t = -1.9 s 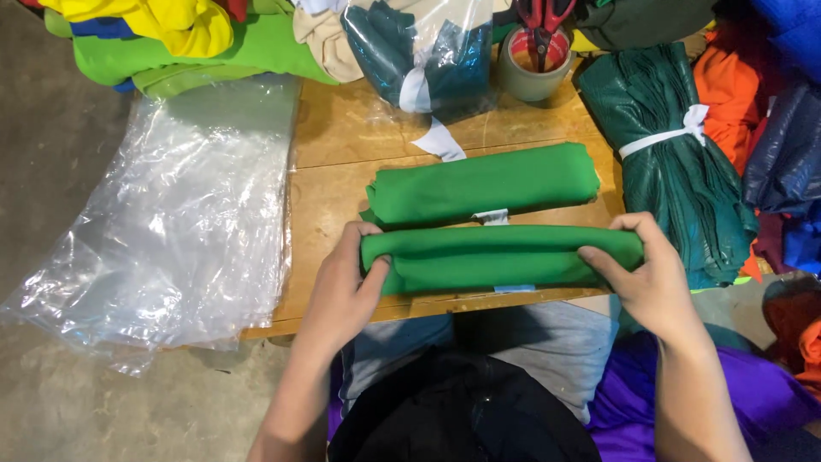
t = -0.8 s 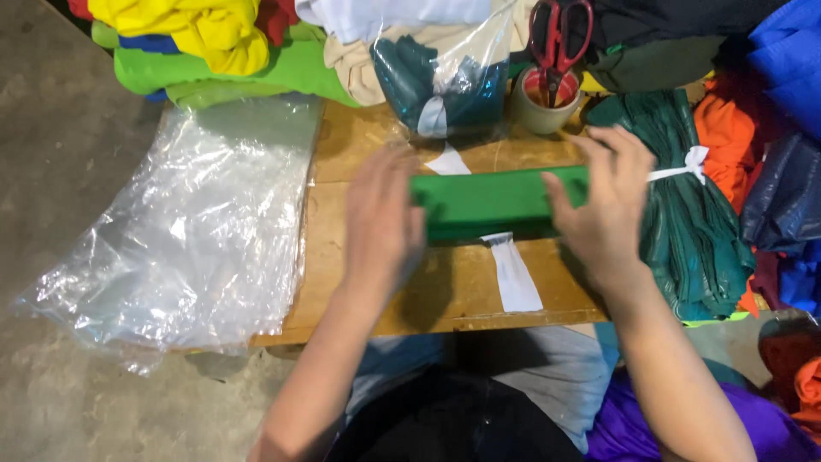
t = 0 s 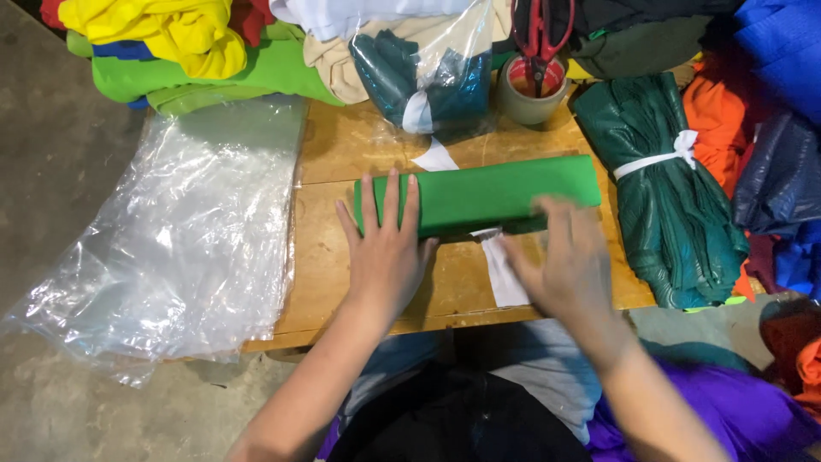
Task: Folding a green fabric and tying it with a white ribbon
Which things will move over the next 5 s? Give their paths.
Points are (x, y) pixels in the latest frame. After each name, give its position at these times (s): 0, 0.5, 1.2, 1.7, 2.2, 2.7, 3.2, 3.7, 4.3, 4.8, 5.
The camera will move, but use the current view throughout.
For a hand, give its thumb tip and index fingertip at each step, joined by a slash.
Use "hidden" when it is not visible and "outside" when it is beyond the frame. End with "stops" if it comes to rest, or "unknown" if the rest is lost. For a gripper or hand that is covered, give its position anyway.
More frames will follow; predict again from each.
folded green fabric: (477, 194) (480, 190) (464, 206) stops
white ribbon: (498, 257) (510, 239) (478, 219) (486, 191) (461, 201) (475, 182) (468, 179) (487, 180) (485, 176) stops
left hand: (437, 240)/(411, 180) (472, 250)/(483, 222) (488, 190)/(477, 196) (488, 173)/(481, 168) (479, 170)/(475, 163) (479, 173)/(471, 153) (474, 173)/(471, 156) (444, 164)/(425, 156) (492, 128)/(488, 127) (476, 103)/(476, 118) (482, 148)/(477, 144)
right hand: (499, 241)/(528, 199) (535, 246)/(538, 229) (473, 134)/(468, 126) (495, 107)/(507, 117) (485, 172)/(485, 171) (495, 161)/(485, 159) (478, 178)/(476, 169) (490, 174)/(484, 164) (490, 184)/(483, 173) (481, 160)/(476, 157) (486, 158)/(483, 157)

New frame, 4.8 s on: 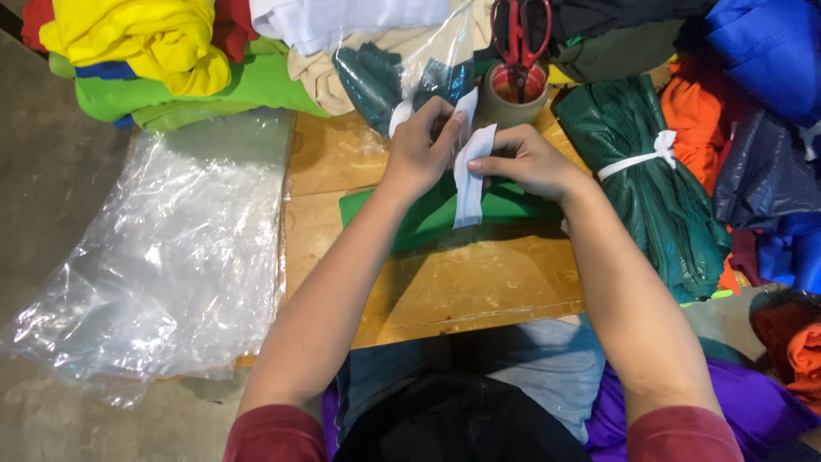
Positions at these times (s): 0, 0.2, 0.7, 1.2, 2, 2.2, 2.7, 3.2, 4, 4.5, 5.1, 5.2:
folded green fabric: (452, 209) (452, 209) (433, 210) (409, 209) (422, 201) stops
white ribbon: (470, 177) (475, 178) (452, 177) (433, 169) (454, 173) (453, 169) (449, 169) (442, 169) (440, 173) (444, 171) (441, 183) (441, 183)
left hand: (461, 112)/(462, 126) (470, 155)/(465, 151) (447, 156)/(441, 148) (417, 149)/(416, 142) (416, 120)/(416, 124) (428, 129)/(429, 134) (449, 162)/(439, 153) (433, 153)/(424, 160) (434, 153)/(427, 163) (435, 148)/(434, 153) (437, 149)/(441, 142) (439, 160)/(434, 139)
right hand: (469, 167)/(464, 165) (474, 165)/(471, 165) (457, 158)/(456, 167) (439, 137)/(441, 144) (439, 137)/(436, 144) (443, 137)/(440, 142) (450, 124)/(455, 136) (428, 146)/(444, 146) (435, 139)/(447, 133) (445, 132)/(446, 133) (436, 168)/(430, 146) (436, 170)/(425, 156)

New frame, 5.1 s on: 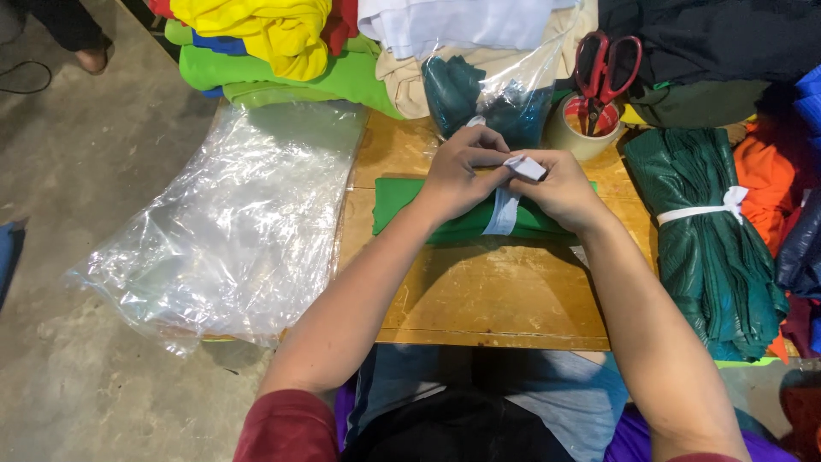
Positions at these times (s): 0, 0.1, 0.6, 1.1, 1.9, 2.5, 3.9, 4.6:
left hand: (512, 167)/(516, 161) (513, 177)/(510, 156) (475, 230)/(478, 175) (473, 233)/(461, 184) (521, 223)/(490, 178) (512, 189)/(500, 189) (494, 176)/(498, 174) (496, 185)/(498, 186)
right hand: (503, 185)/(501, 162) (503, 186)/(496, 171) (508, 171)/(502, 161) (512, 171)/(505, 159) (515, 175)/(506, 164) (506, 174)/(506, 166) (516, 175)/(501, 146) (514, 182)/(515, 175)

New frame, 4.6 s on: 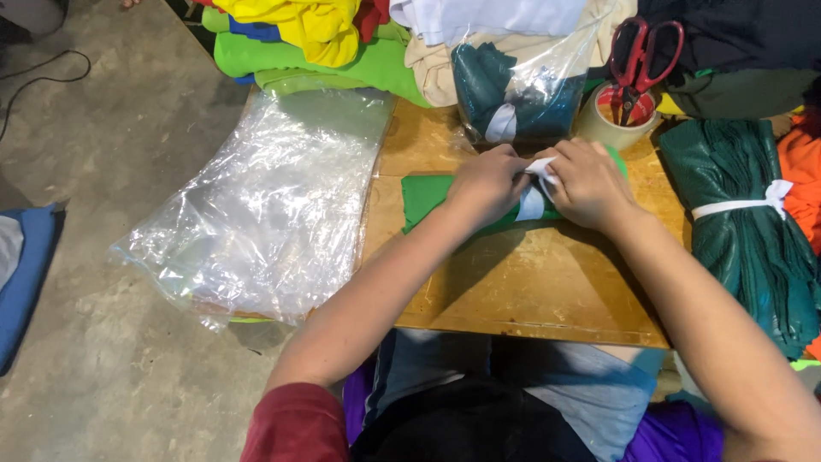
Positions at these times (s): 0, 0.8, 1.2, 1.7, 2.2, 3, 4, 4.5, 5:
folded green fabric: (513, 201) (521, 227) (522, 215) (521, 213) (522, 214) (517, 213) (523, 216) stops
white ribbon: (536, 186) (542, 206) (538, 190) (537, 185) (541, 185) (535, 177) (559, 169) (539, 152) (520, 164)
left hand: (528, 177)/(529, 178) (538, 183)/(525, 190) (527, 183)/(505, 188) (527, 175)/(516, 178) (526, 175)/(519, 179) (518, 164)/(503, 176) (538, 177)/(531, 185) (535, 181)/(535, 185) (533, 161)/(549, 139)
right hand: (546, 174)/(547, 167) (534, 136)/(529, 131) (601, 130)/(598, 88) (612, 166)/(608, 140) (573, 152)/(572, 133) (527, 177)/(522, 173) (545, 163)/(537, 155) (544, 157)/(533, 159) (525, 171)/(524, 181)

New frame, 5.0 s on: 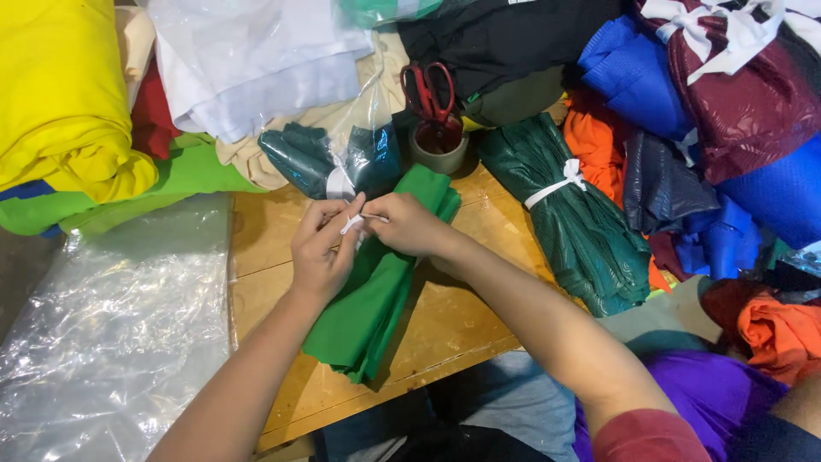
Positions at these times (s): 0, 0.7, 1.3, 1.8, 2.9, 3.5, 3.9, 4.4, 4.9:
folded green fabric: (382, 269) (381, 270) (382, 265) (380, 265) (382, 271) (382, 268) (383, 268) (391, 270) (420, 274)
white ribbon: (355, 222) (363, 226) (375, 217) (377, 219) (384, 242) (389, 249) (381, 232) (401, 248) (425, 252)
left hand: (359, 219)/(362, 196) (367, 223)/(376, 199) (349, 213)/(355, 207) (361, 221)/(361, 195) (374, 235)/(386, 224) (376, 227)/(381, 219) (357, 213)/(363, 208) (368, 219)/(374, 215) (376, 222)/(381, 219)
right hand: (369, 222)/(372, 231) (361, 250)/(373, 249) (368, 207)/(380, 231) (371, 211)/(372, 224) (379, 245)/(364, 243) (389, 244)/(376, 249) (401, 252)/(405, 259) (414, 250)/(431, 262) (461, 252)/(462, 265)

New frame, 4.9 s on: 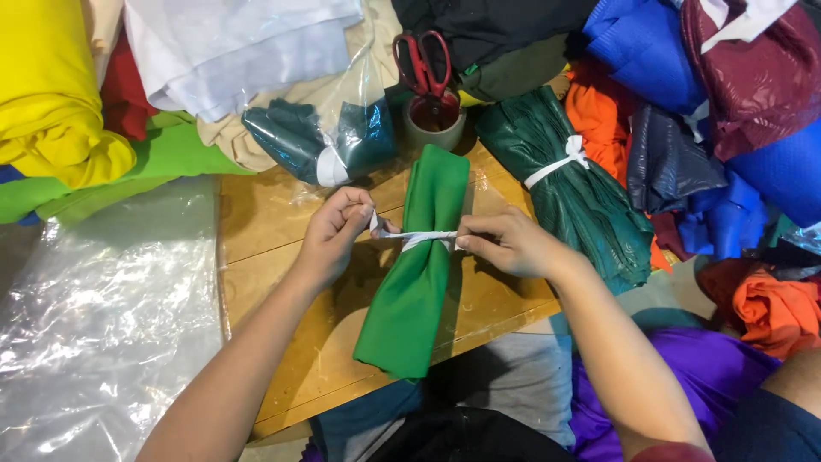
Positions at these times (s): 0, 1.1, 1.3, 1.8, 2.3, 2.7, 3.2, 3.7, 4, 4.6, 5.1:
white ribbon: (423, 237) (414, 237) (421, 238) (458, 240) (440, 236) (430, 231) (432, 231) (446, 239) (439, 240) (424, 230) (422, 230)
left hand: (371, 207)/(376, 204) (370, 226)/(370, 215) (413, 247)/(413, 223) (438, 242)/(436, 237) (434, 242)/(422, 234) (430, 239)/(414, 232) (426, 240)/(415, 229) (436, 246)/(445, 235) (420, 241)/(434, 233) (403, 221)/(403, 216) (427, 263)/(406, 246)
right hand: (461, 237)/(462, 251) (445, 228)/(435, 200) (435, 238)/(429, 214) (449, 239)/(446, 230) (446, 238)/(440, 231) (445, 234)/(447, 231) (451, 229)/(455, 238) (466, 219)/(466, 236) (469, 221)/(473, 240) (458, 233)/(459, 246) (462, 215)/(415, 200)

